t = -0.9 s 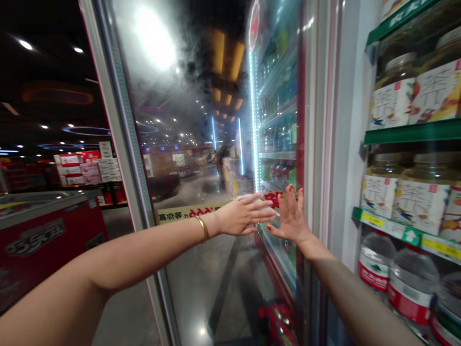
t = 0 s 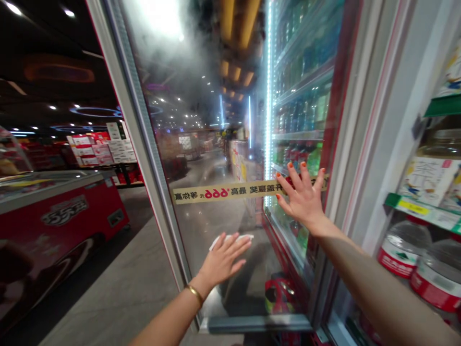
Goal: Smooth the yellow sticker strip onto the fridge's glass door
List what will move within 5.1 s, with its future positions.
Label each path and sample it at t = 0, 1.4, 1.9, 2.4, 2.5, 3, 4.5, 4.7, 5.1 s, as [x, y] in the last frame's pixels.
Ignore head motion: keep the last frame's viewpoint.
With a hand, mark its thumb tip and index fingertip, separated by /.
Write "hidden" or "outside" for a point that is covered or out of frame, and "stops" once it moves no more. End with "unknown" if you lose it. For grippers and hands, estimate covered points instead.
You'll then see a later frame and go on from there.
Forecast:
white wipe: [230, 244] [210, 206] [199, 204] [222, 199] [238, 195] [272, 186] [262, 255] [275, 257] [302, 261]
left hand: [236, 252]/[244, 237] [239, 225]/[232, 203] [229, 221]/[222, 201] [235, 223]/[212, 191] [235, 223]/[223, 188] [209, 214]/[205, 198] [210, 216]/[203, 197] stops
right hand: [275, 193]/[276, 174] [277, 195]/[278, 174] [276, 195]/[277, 175] [267, 201]/[270, 180] [248, 216]/[248, 194] [258, 206]/[269, 185] [232, 257]/[242, 240] unknown

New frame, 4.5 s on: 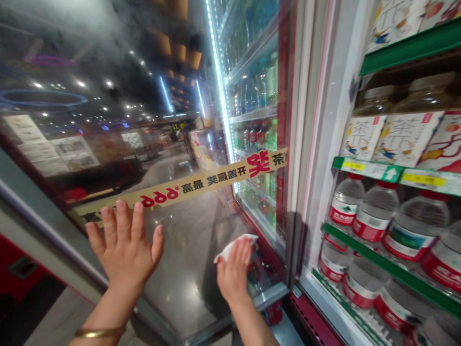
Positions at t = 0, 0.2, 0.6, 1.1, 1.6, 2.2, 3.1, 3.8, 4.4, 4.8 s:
white wipe: [236, 248] [248, 246] [274, 241] [239, 226] [225, 231] [275, 128] [252, 100] [230, 92] [201, 11] [139, 3]
left hand: [161, 226]/[138, 206] [161, 227]/[138, 206] [162, 228]/[138, 207] [163, 228]/[137, 208] [163, 227]/[140, 207] [164, 224]/[140, 206] [164, 227]/[134, 211] [156, 232]/[134, 216] [153, 228]/[124, 212] [154, 228]/[128, 211]

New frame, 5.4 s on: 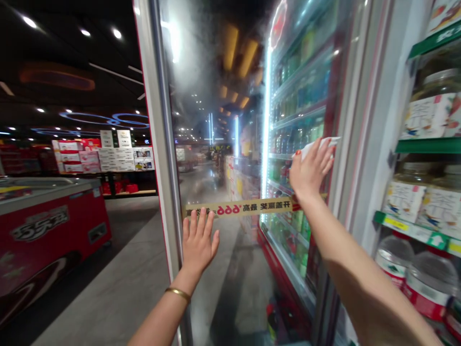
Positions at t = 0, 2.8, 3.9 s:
white wipe: [316, 152] [298, 229] [289, 212]
left hand: [217, 230]/[213, 213] [217, 234]/[213, 216] [217, 244]/[214, 228]
right hand: [292, 158]/[313, 141] [268, 243]/[274, 222] [279, 220]/[272, 202]

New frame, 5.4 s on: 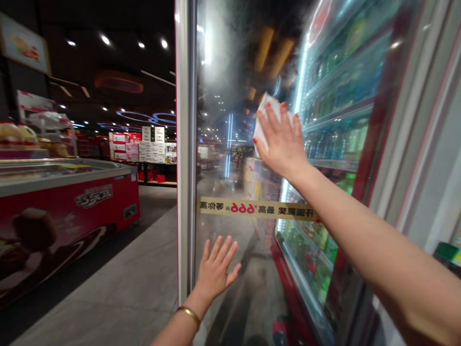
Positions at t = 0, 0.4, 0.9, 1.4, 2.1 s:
white wipe: [269, 122] [234, 174] [348, 205] [337, 260] [295, 253]
left hand: [240, 262]/[236, 243] [237, 261]/[237, 242] [236, 247]/[238, 229] [236, 244]/[236, 227] [233, 243]/[235, 226]
right hand: [253, 144]/[255, 116] [232, 196]/[219, 177] [314, 214]/[337, 193] [310, 261]/[332, 248] [279, 256]/[277, 239]

